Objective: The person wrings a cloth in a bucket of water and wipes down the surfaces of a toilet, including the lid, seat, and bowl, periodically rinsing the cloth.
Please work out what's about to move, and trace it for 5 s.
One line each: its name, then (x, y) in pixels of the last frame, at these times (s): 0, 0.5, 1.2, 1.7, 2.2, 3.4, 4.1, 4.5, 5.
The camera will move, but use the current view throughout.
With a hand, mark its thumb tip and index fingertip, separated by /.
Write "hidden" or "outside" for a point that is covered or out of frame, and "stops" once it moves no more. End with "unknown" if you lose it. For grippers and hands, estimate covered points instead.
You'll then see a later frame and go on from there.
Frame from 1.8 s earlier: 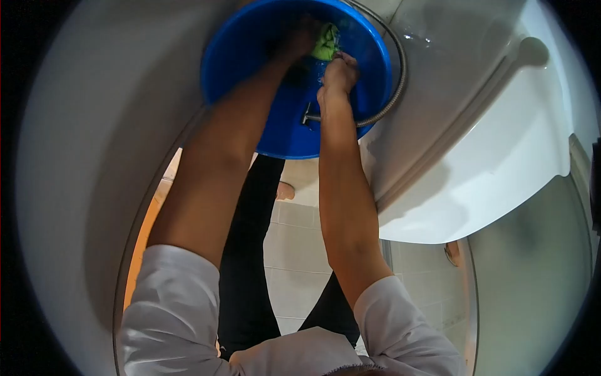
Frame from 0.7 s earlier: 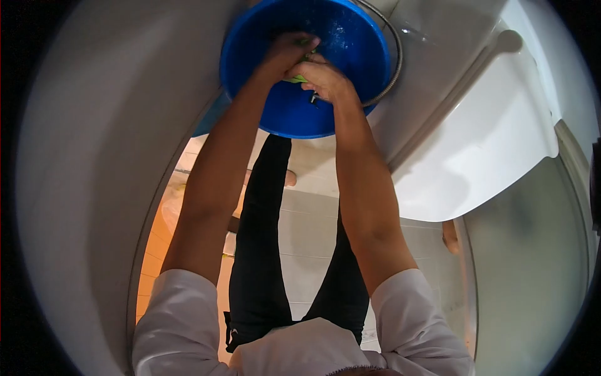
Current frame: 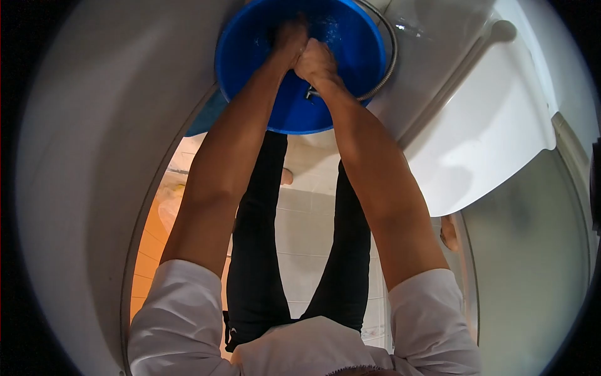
green cloth: (294, 56) (296, 60) (378, 172) (493, 101) (484, 82) (490, 160) (468, 187) (505, 163) (516, 137)
left hand: (304, 13)/(307, 23) (289, 31)/(300, 32) (440, 188)/(419, 180) (416, 108)/(390, 81) (404, 116)/(379, 89) (315, 113)/(316, 100) (469, 165)/(480, 138) (448, 136)/(446, 98) (448, 134)/(451, 100)
right hand: (297, 53)/(302, 53) (301, 67)/(304, 66) (465, 163)/(460, 156) (454, 95)/(483, 68) (443, 96)/(449, 63) (468, 133)/(492, 113) (443, 188)/(458, 174) (483, 154)/(506, 140) (485, 139)/(508, 120)

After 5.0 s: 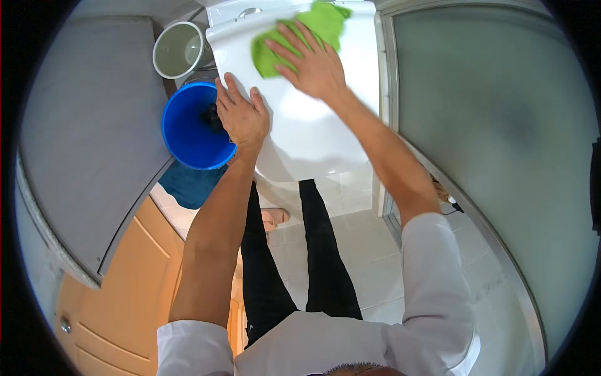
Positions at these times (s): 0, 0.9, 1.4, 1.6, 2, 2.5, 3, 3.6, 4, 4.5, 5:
green cloth: (300, 39) outside outside outside outside outside outside outside outside stops
right hand: (279, 65)/(265, 41) (258, 7)/(275, 6) outside outside outside (270, 2)/outside (261, 1)/outside outside outside (249, 11)/(237, 17) (242, 7)/(229, 12)

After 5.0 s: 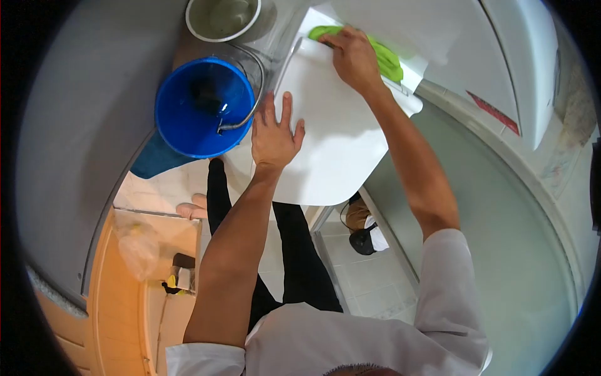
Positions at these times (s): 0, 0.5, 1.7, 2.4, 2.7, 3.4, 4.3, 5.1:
green cloth: (372, 51) (388, 61) (406, 70) (408, 74) (402, 71) (401, 74) (404, 67) (395, 69)
left hand: (298, 118)/(286, 90) (300, 119)/(287, 89) (301, 119)/(287, 90) (301, 118)/(289, 89) (302, 119)/(288, 89) (306, 56)/(281, 36) (284, 25)/(259, 12) (306, 4)/outside
right hand: (340, 42)/(323, 34) (357, 47)/(353, 49) (401, 75)/(399, 71) (399, 74)/(395, 70) (398, 73)/(404, 80) (401, 78)/(400, 84) (381, 71)/(376, 74) (395, 74)/(391, 81)

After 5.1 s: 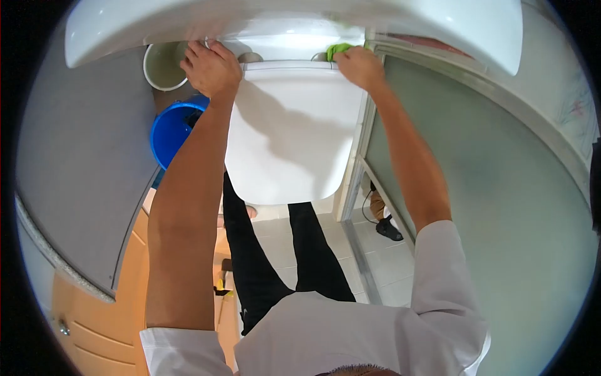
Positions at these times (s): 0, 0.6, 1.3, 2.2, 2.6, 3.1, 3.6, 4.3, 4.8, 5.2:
green cloth: (340, 51) (344, 48) (340, 49) (343, 48) (338, 48) (320, 46) (290, 40) (301, 41) (324, 47) (345, 46)
left hand: (214, 37)/(200, 40) (220, 37)/(200, 38) (226, 39)/(203, 37) (229, 39)/(200, 35) (218, 41)/(201, 36) (217, 40)/(199, 33) (219, 38)/(204, 31) stops
right hand: (338, 57)/(345, 65) (340, 51)/(357, 54) (342, 54)/(350, 55) (337, 40)/(349, 51) (323, 48)/(333, 46) (293, 49)/(297, 47) (259, 50)/(259, 38) (282, 58)/(284, 36) (314, 47)/(317, 48) (339, 45)/(339, 41)

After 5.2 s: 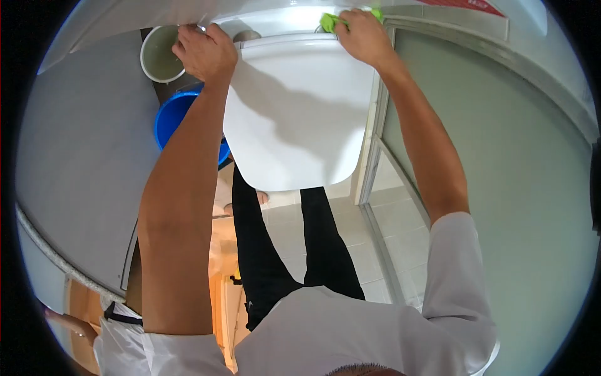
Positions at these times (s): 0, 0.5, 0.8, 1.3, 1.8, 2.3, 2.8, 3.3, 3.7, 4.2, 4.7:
green cloth: (346, 20) (349, 23) (337, 29) (325, 22) (305, 28) (260, 21) (280, 104) (354, 210) (351, 232) (371, 256) (364, 259)
white toilet lid: (298, 113) (298, 113) (298, 113) (298, 113) (298, 113) (298, 113) (298, 113) (298, 113) (313, 145) (316, 195) (315, 196)
left hand: (211, 23)/(195, 20) (206, 26)/(188, 23) (204, 25)/(184, 21) (205, 26)/(188, 23) (202, 27)/(195, 16) (225, 129)/(219, 119) (260, 157)/(238, 142) (254, 141)/(248, 148) (248, 167)/(228, 149) (270, 282)/(256, 250) (277, 290)/(267, 257)
right hand: (339, 18)/(339, 15) (323, 22)/(326, 21) (343, 20)/(343, 29) (257, 33)/(263, 38) (249, 31)/(243, 16) (228, 32)/(220, 22) (300, 93)/(289, 74) (369, 192)/(361, 190) (374, 207)/(360, 197) (417, 240)/(397, 212) (413, 242)/(392, 216)

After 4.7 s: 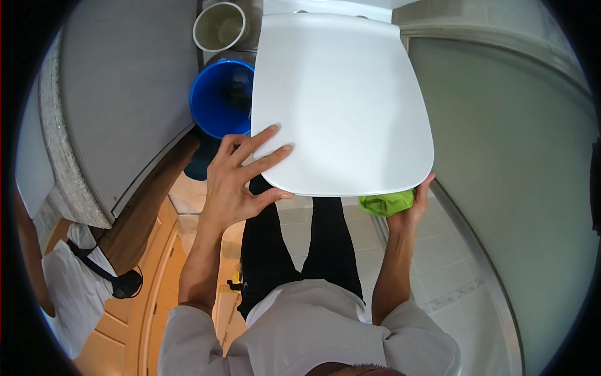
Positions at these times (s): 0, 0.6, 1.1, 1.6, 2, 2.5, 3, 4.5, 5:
green cloth: (386, 202) (366, 197) (330, 179) (285, 158) (246, 139) (253, 76) (234, 84) (244, 76) (212, 73)
white toilet lid: (338, 108) (371, 79) (412, 20) (425, 3) stops
white toilet seat: hidden (338, 118) (339, 103) (339, 91) stops
left hand: (294, 201)/(290, 149) (286, 98)/(280, 60) unknown
right hand: (434, 174)/(409, 154) (397, 174)/(381, 163) unknown

